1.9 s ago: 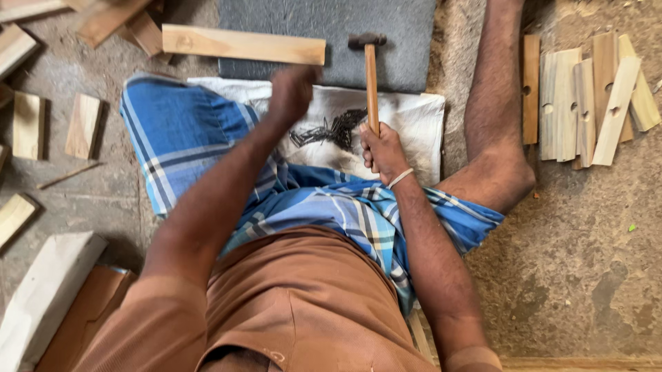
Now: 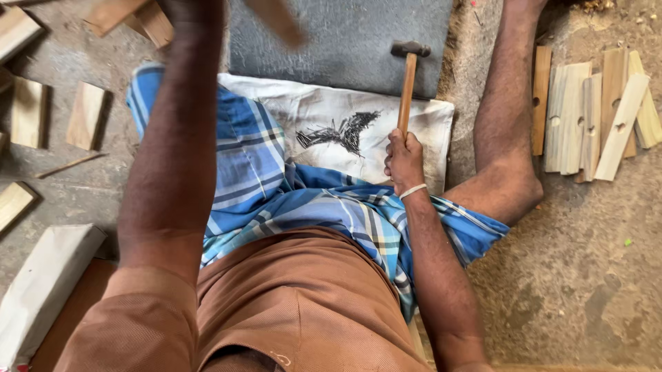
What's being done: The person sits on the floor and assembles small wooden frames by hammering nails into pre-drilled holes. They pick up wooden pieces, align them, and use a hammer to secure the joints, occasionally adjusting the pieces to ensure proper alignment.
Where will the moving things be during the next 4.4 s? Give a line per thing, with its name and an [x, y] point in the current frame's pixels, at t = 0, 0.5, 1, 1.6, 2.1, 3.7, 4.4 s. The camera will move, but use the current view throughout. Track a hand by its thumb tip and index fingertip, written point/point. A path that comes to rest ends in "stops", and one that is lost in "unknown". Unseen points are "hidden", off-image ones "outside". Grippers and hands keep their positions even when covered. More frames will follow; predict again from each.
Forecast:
hammer with wooden handle: [408, 89] [388, 80] [385, 96] [385, 90] [389, 76] [412, 99] [414, 92]
pale wooden slat with a knot: hidden [281, 36] [254, 44] [254, 39] [263, 41] hidden hidden
right hand: [394, 131]/[390, 143] [386, 126]/[380, 137] [379, 137]/[379, 150] [378, 134]/[372, 140] [381, 126]/[387, 131] [389, 142]/[389, 150] [395, 130]/[393, 142]

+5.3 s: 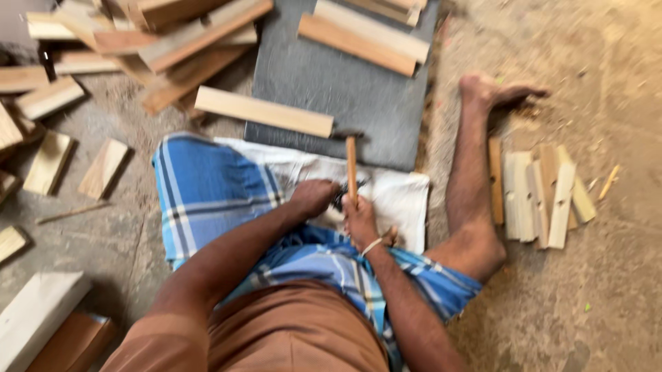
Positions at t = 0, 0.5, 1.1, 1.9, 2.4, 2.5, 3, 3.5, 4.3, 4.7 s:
hammer with wooden handle: [352, 167] [362, 168] [359, 169] [397, 155] [374, 163] [372, 171] [359, 160] [352, 163] [358, 163] [361, 148]
pale wooden slat: [264, 112] [264, 112] [255, 120] [251, 116] [262, 114] [267, 48] [274, 117] [256, 117] stops
left hand: [329, 200]/[330, 200] [318, 193]/[326, 183] [320, 124]/[320, 118] [309, 125]/[315, 113] [321, 114]/[325, 102] [288, 67]/[278, 55] [264, 123]/[259, 103] [323, 191]/[326, 186] [318, 122]/[320, 112] [315, 121]/[317, 113]
right hand: [345, 199]/[347, 210] [351, 197]/[352, 205] [350, 195]/[350, 203] [377, 197]/[386, 187] [365, 197]/[365, 202] [364, 201]/[364, 209] [352, 192]/[352, 200] [347, 195]/[347, 201] [352, 192]/[350, 199] [356, 190]/[361, 188]

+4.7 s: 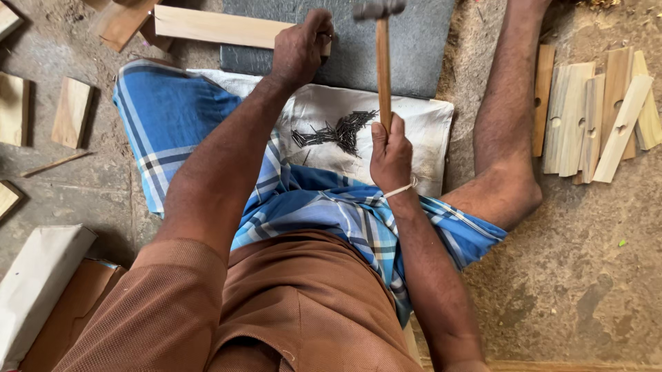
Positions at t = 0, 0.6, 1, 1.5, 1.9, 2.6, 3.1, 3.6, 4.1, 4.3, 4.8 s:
hammer with wooden handle: [384, 65] [376, 76] [414, 95] [404, 79] [401, 78] [401, 90] [396, 103] [369, 104] [367, 105] [380, 101] [381, 102]
pale wooden slat: [241, 30] [253, 31] [269, 42] hidden hidden hidden hidden hidden hidden hidden hidden
orange-brown wooden slat: outside outside outside outside outside [348, 55] [269, 57] [249, 50] [249, 50] [249, 50] [249, 57]
left hand: [323, 27]/[325, 16] [320, 33]/outside [331, 45]/[340, 35] outside outside [311, 47]/[337, 49] [270, 75]/[286, 44] [331, 144]/[338, 135] [325, 141]/[331, 133] [332, 137]/[329, 131] [318, 54]/[320, 38]
right hand: [375, 124]/[383, 119] [378, 128]/[391, 114] [398, 125]/[394, 132] [383, 123]/[384, 131] [375, 118]/[378, 121] [382, 128]/[377, 139] [382, 138]/[378, 149] [360, 142]/[361, 154] [357, 144]/[359, 155] [368, 137]/[367, 148] [368, 135]/[365, 140]

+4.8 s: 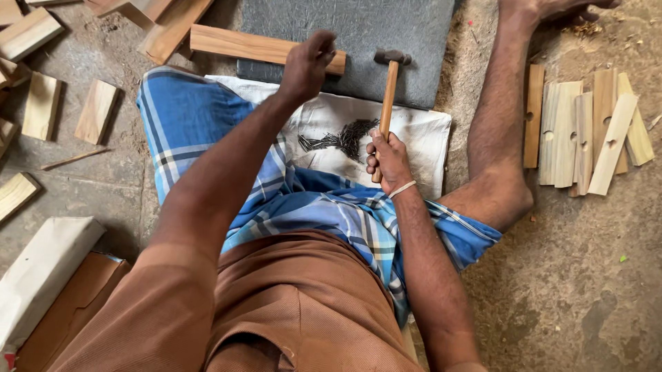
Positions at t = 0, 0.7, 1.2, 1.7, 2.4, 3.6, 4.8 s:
hammer with wooden handle: [389, 98] [392, 75] [398, 78] [401, 82] [404, 95] [376, 106] [398, 104]
left hand: [330, 53]/[333, 38] [337, 51]/[339, 45] [335, 47]/[338, 43] [339, 56]/[341, 35] [328, 47]/[335, 35] [344, 137]/[347, 133] [326, 102]/[325, 95]
right hand: [376, 130]/[372, 136] [381, 128]/[392, 121] [390, 131]/[399, 127] [387, 135]/[395, 128] [382, 134]/[394, 127] [373, 144]/[373, 156] [383, 136]/[380, 148]

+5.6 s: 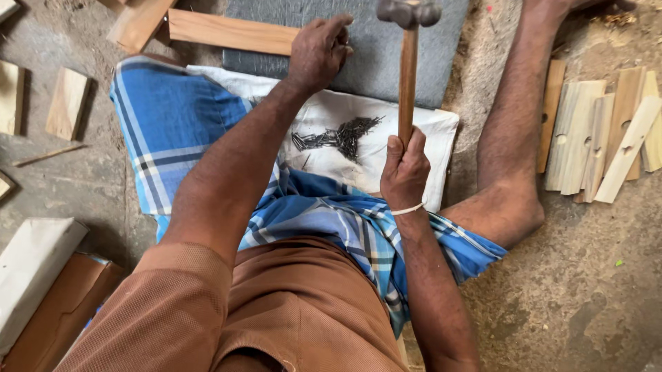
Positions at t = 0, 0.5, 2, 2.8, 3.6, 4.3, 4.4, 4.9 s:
hammer with wooden handle: [408, 74] [452, 130] [426, 91] [435, 92] [380, 98] [389, 96] [388, 96] [375, 88]
orange-brown wooden slat: [253, 36] [263, 39] outside outside stops
pale wooden slat: outside outside outside [304, 39] [265, 32] [255, 34] stops
left hand: [348, 53]/[348, 25] [332, 47]/[342, 12] outside [265, 49]/[262, 28] [336, 131]/[337, 122] [346, 35]/[351, 22] [345, 39]/[350, 25] [338, 39]/[342, 24]
right hand: [391, 138]/[400, 133] [406, 150]/[406, 146] [399, 128]/[399, 137] [408, 129]/[407, 139] [369, 142]/[371, 150] [373, 141]/[372, 146] [372, 140]/[373, 148] [378, 136]/[390, 138]

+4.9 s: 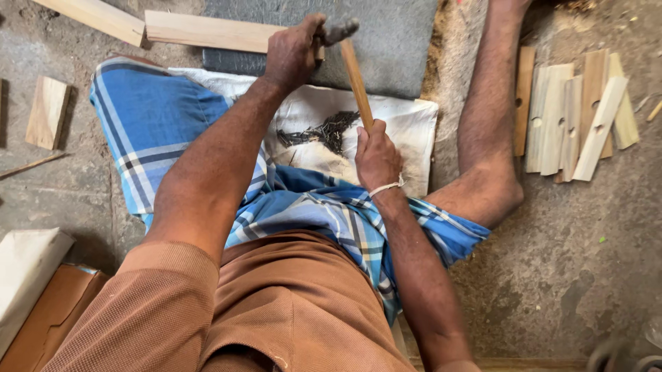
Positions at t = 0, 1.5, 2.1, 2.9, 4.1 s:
hammer with wooden handle: [356, 80] [391, 80] [386, 82] [354, 88] [364, 95]
pale wooden slat: [232, 34] [248, 35] stops
left hand: [317, 34]/[319, 19] [306, 76]/[311, 65] [334, 136]/[341, 129] [307, 138]/[321, 130] [323, 146]/[328, 132]
right hand: [362, 126]/[374, 128] [378, 120]/[376, 131] [376, 119]/[374, 129] [349, 130]/[353, 142] [352, 132]/[357, 138]

